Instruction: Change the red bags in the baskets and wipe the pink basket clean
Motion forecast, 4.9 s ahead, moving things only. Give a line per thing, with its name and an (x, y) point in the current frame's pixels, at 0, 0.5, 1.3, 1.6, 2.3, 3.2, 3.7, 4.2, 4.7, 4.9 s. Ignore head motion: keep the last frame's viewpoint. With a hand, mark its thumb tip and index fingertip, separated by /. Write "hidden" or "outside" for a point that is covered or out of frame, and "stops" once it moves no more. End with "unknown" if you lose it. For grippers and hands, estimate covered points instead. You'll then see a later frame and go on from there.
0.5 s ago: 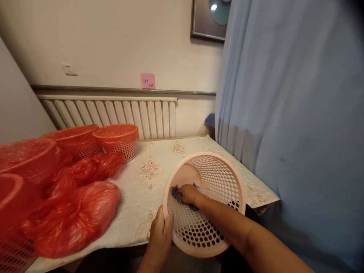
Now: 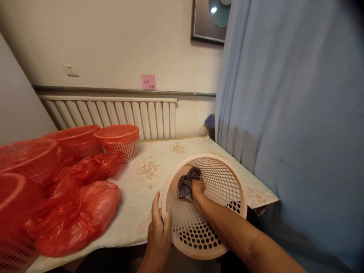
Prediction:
pink plastic mesh basket: (201, 202) (200, 198) (201, 197) (200, 198) (205, 202) (200, 198) (192, 191) (195, 193) (188, 194) (192, 201)
gray cleaning cloth: (189, 184) (178, 183) (183, 184) (184, 175) (193, 196) (181, 186) (183, 206) (152, 184) (194, 155) (205, 164)
left hand: (166, 209)/(159, 195) (167, 206)/(160, 190) (167, 206)/(161, 191) (165, 207)/(159, 193) (173, 209)/(168, 194) (166, 208)/(161, 194) (161, 202)/(156, 189) (161, 202)/(163, 199) (155, 205)/(152, 192) (157, 207)/(153, 195)
right hand: (196, 176)/(195, 173) (179, 180)/(176, 172) (180, 191)/(179, 191) (181, 179)/(180, 178) (197, 200)/(197, 199) (183, 185)/(178, 178) (187, 199)/(171, 193) (153, 201)/(145, 196) (195, 153)/(190, 144) (207, 160)/(203, 149)

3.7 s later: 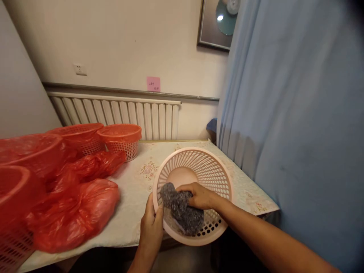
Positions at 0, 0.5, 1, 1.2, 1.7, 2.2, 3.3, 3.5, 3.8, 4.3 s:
pink plastic mesh basket: (192, 193) (195, 195) (188, 197) (191, 203) (181, 213) (176, 204) (159, 177) (163, 176) (183, 186) (185, 190)
gray cleaning cloth: (183, 209) (154, 184) (195, 157) (206, 168) (178, 171) (202, 174) (180, 223) (186, 207) (188, 198) (178, 199)
left hand: (161, 203)/(157, 189) (161, 203)/(163, 200) (155, 205)/(152, 192) (156, 207)/(153, 196) (162, 178)/(163, 174) (151, 177)/(152, 171) (136, 188)/(134, 187) (145, 199)/(144, 196) (159, 214)/(156, 210) (157, 214)/(158, 209)
right hand: (187, 201)/(171, 194) (154, 201)/(146, 196) (197, 156)/(192, 147) (208, 163)/(205, 152) (184, 172)/(173, 161) (204, 173)/(207, 161) (188, 218)/(189, 200) (190, 213)/(187, 195) (190, 214)/(187, 191) (184, 223)/(173, 199)

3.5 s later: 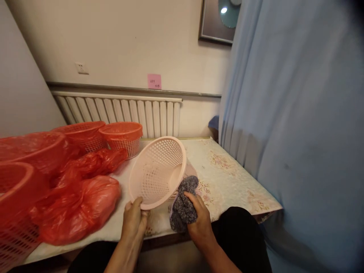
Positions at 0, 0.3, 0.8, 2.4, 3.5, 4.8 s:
pink plastic mesh basket: (162, 174) (182, 183) (184, 187) hidden (188, 177) hidden
gray cleaning cloth: (184, 204) (186, 196) (176, 197) (180, 181) (189, 179) (189, 179)
left hand: (144, 196)/(142, 192) (158, 211)/(155, 206) (155, 211)/(157, 206) unknown
right hand: (188, 211)/(184, 192) (187, 211)/(185, 189) (182, 220)/(171, 196) (184, 188)/(177, 172) (193, 184)/(185, 169) (191, 182)/(185, 168)

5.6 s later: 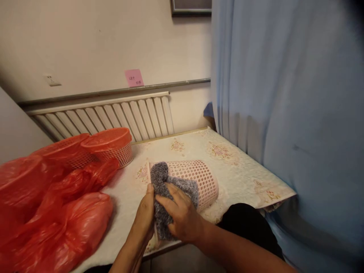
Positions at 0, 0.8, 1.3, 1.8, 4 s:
pink plastic mesh basket: (182, 193) (175, 189) (172, 187) stops
gray cleaning cloth: (171, 199) (201, 174) (192, 177) (175, 187) (177, 185)
left hand: (152, 182)/(166, 184) (158, 186)/(162, 191) (159, 197)/(167, 203) (158, 193)/(166, 199) (157, 191)/(167, 197)
right hand: (170, 219)/(156, 196) (204, 168)/(202, 158) (195, 175)/(190, 162) (180, 191)/(171, 174) (182, 189)/(173, 173)

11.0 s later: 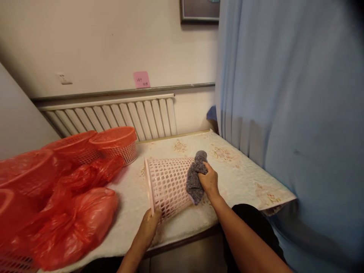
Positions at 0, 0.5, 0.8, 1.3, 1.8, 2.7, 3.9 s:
pink plastic mesh basket: (172, 187) (175, 187) (173, 185) (180, 189) (176, 182) (177, 185) (175, 186)
gray cleaning cloth: (196, 177) (173, 190) (202, 175) (186, 183) (183, 181) (179, 185) (187, 181)
left hand: (165, 207)/(168, 211) (163, 199)/(168, 204) (163, 195)/(170, 198) (161, 184)/(170, 187) (168, 197)/(172, 201) (166, 193)/(170, 196) (163, 200)/(169, 205)
right hand: (201, 171)/(199, 161) (180, 197)/(170, 182) (205, 169)/(205, 159) (188, 189)/(179, 174) (190, 185)/(181, 171) (185, 190)/(175, 176) (193, 182)/(185, 169)

